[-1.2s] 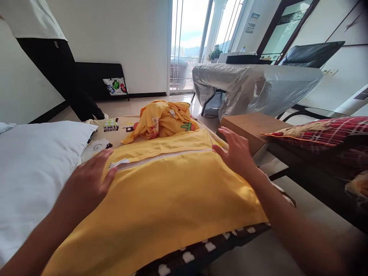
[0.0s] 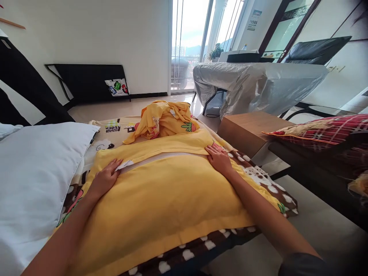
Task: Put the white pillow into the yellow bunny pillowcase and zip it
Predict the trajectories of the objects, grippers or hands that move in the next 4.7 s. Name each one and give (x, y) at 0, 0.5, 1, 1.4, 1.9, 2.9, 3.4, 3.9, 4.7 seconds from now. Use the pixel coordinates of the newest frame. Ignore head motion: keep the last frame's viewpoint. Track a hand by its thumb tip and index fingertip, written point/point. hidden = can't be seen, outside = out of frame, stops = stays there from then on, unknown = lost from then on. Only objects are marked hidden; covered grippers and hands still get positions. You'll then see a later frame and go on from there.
yellow bunny pillowcase: (167, 195) (167, 194) (166, 194) (166, 193) (163, 198) (155, 205) (153, 207) (153, 211) (152, 206)
left hand: (119, 169)/(122, 160) (117, 170)/(117, 170) (113, 172)/(111, 177) (137, 162)/(134, 150) (119, 174)/(122, 164) (111, 174)/(116, 174) (113, 173)/(115, 174) (111, 174)/(116, 173) (113, 172)/(115, 169)
right hand: (207, 155)/(203, 149) (210, 154)/(211, 154) (213, 153)/(213, 155) (174, 157)/(171, 142) (191, 158)/(188, 150) (116, 174)/(122, 175) (115, 173)/(117, 175) (112, 176)/(115, 175) (117, 168)/(118, 172)

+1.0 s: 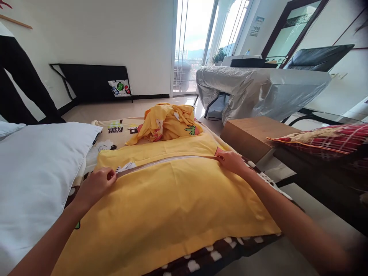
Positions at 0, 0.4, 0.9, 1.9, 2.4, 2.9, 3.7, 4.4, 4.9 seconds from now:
yellow bunny pillowcase: (170, 199) (170, 199) (166, 203) (158, 211) (157, 213) (157, 217) (156, 212) (157, 212) (154, 208)
left hand: (116, 175)/(114, 180) (141, 165)/(138, 153) (123, 177)/(125, 167) (115, 177)/(119, 176) (116, 176)/(118, 176) (114, 177)/(119, 175) (116, 174)/(118, 172) (114, 174)/(116, 176) (112, 174)/(114, 176)
right hand: (218, 157)/(217, 159) (179, 161)/(176, 145) (196, 162)/(192, 154) (119, 177)/(125, 178) (118, 176)/(120, 177) (116, 179)/(118, 178) (120, 171)/(121, 175) (121, 170)/(123, 172) (141, 164)/(142, 167)

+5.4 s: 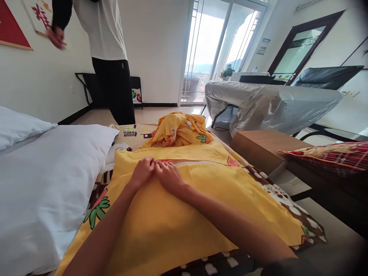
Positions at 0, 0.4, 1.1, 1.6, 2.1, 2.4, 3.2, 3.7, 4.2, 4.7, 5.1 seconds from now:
yellow bunny pillowcase: (178, 211) (183, 208) (182, 200) (189, 195) (199, 191) (203, 191) (200, 192) (197, 193) (195, 194) (194, 193) (190, 191)
left hand: (154, 163)/(154, 167) (154, 160)/(153, 165) (151, 159)/(150, 165) (154, 160)/(154, 165) (211, 154)/(207, 156) (210, 155)/(209, 158) (212, 157)/(209, 161) (212, 160)/(210, 163) (212, 159)/(209, 163) (212, 159)/(210, 163) (179, 162)/(177, 165)
right hand: (158, 169)/(156, 167) (165, 162)/(164, 163) (195, 156)/(193, 159) (217, 157)/(214, 159) (216, 158)/(214, 161) (217, 160)/(214, 162) (232, 160)/(231, 162) (235, 160)/(234, 158) (230, 165)/(229, 166) (238, 161)/(236, 164) (232, 165)/(229, 161)

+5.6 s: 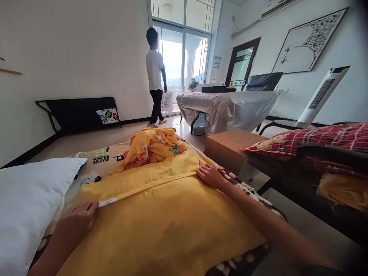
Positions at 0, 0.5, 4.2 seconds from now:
yellow bunny pillowcase: (161, 217) (159, 217) (154, 231)
right hand: (200, 173)/(199, 174) (196, 173)/(193, 173) (203, 189)/(204, 173)

